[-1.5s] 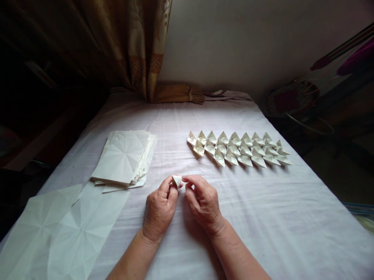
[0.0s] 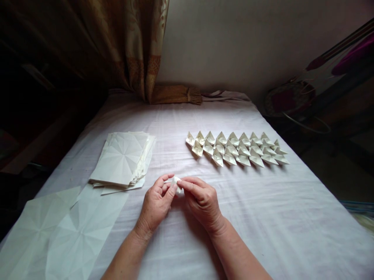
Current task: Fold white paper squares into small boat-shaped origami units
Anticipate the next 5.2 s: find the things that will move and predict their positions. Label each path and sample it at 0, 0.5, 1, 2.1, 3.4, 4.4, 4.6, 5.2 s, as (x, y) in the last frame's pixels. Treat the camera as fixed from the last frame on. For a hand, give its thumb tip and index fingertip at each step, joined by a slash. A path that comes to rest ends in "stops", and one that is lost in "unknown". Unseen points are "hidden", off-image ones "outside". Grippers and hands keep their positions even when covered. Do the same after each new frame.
left hand: (177, 184)/(174, 177) (178, 188)/(175, 174) (182, 192)/(178, 182) (181, 193)/(181, 185) (180, 191)/(177, 185) (182, 190)/(178, 194) (180, 186)/(174, 189) (182, 194)/(177, 197)
right hand: (189, 187)/(176, 184) (186, 185)/(181, 182) (185, 184)/(183, 188) (186, 184)/(185, 191) (186, 187)/(186, 194) (184, 184)/(183, 190) (183, 185)/(183, 192) (184, 188)/(187, 197)

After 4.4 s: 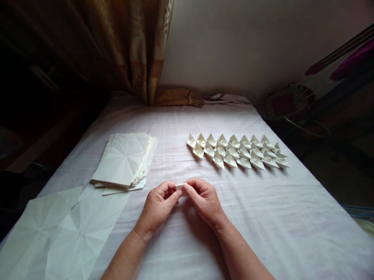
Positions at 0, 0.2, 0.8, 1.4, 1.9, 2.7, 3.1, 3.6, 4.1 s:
small white folded origami paper: (181, 189) (178, 185) (179, 192) (180, 188) (180, 195) (181, 202) (182, 193) stops
left hand: (183, 191)/(178, 195) (181, 187)/(174, 190) (183, 194)/(178, 198) (180, 189)/(174, 201) (180, 188)/(173, 204) (183, 197)/(174, 208) (184, 199)/(177, 208) (184, 196)/(176, 210) (180, 189)/(176, 203)
right hand: (185, 185)/(184, 191) (184, 186)/(184, 193) (185, 188)/(187, 198) (186, 184)/(189, 195) (181, 198)/(195, 208) (182, 194)/(190, 206) (185, 187)/(191, 201) (183, 190)/(191, 204) (183, 189)/(191, 204)

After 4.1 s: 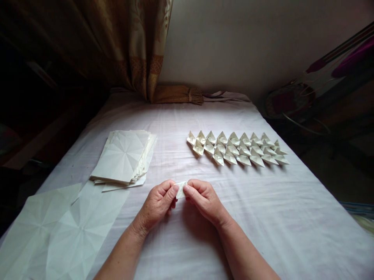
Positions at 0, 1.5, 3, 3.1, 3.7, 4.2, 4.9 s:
left hand: (181, 186)/(176, 199) (186, 200)/(178, 212) (183, 191)/(179, 201) (182, 190)/(179, 200) (182, 188)/(176, 200) (182, 189)/(176, 202) (180, 187)/(175, 197)
right hand: (184, 185)/(191, 200) (185, 185)/(193, 200) (184, 187)/(192, 198) (184, 186)/(189, 199) (183, 186)/(189, 199) (183, 189)/(191, 201) (183, 193)/(190, 204)

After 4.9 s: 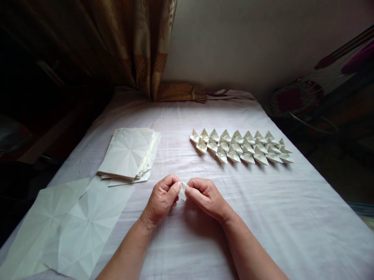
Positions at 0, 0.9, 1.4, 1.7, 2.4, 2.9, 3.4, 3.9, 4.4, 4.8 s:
small white folded origami paper: (183, 191) (184, 184) (184, 187) (184, 188) (185, 187) (185, 187) (184, 183) stops
left hand: (183, 183)/(178, 192) (185, 185)/(177, 193) (186, 183)/(184, 187) (186, 184)/(184, 184) (183, 183)/(184, 184) (183, 185)/(184, 187) (179, 177)/(176, 178) (179, 182)/(179, 175) (181, 186)/(184, 181) (180, 188)/(183, 182)
right hand: (186, 188)/(193, 199) (187, 182)/(188, 188) (185, 184)/(190, 190) (187, 183)/(190, 189) (189, 183)/(187, 187) (190, 184)/(189, 189) (195, 175)/(193, 180) (196, 175)/(192, 176) (194, 181)/(187, 181) (189, 186)/(187, 185)

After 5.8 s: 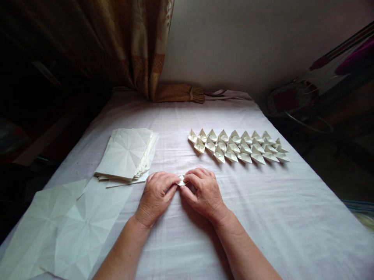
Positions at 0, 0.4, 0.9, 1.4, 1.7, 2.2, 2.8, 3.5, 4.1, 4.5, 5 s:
left hand: (175, 185)/(181, 181) (177, 184)/(180, 183) (174, 186)/(177, 175) (173, 185)/(177, 184) (172, 182)/(175, 181) (177, 184)/(181, 183) (176, 189)/(181, 186) (175, 192)/(182, 186) (174, 196)/(184, 186) (170, 202)/(184, 190) (174, 202)/(184, 191)
right hand: (183, 186)/(184, 185) (184, 182)/(184, 185) (183, 180)/(183, 184) (185, 184)/(184, 176) (185, 184)/(184, 182) (185, 180)/(185, 184) (188, 187)/(183, 186) (189, 192)/(183, 189) (184, 195)/(185, 192) (187, 204)/(183, 191) (185, 204)/(184, 195)

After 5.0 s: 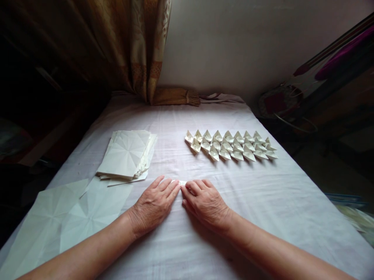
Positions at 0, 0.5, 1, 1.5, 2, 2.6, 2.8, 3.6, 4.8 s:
small white folded origami paper: (182, 184) (180, 183) (180, 186) (182, 183) (177, 196) (168, 183) (169, 185) (169, 187) (165, 183)
left hand: (173, 197)/(182, 187) (176, 196)/(183, 187) (165, 198)/(175, 188) (175, 185)/(177, 184) (175, 194)/(176, 196) (173, 187)/(169, 187) (173, 188)/(170, 189) (167, 181)/(166, 181) (156, 174)/(158, 172)
right hand: (183, 199)/(182, 191) (181, 193)/(182, 187) (190, 197)/(188, 185) (189, 191)/(186, 181) (180, 194)/(180, 197) (174, 185)/(173, 186) (175, 186)/(175, 190) (171, 188)/(176, 195) (174, 184)/(175, 195)

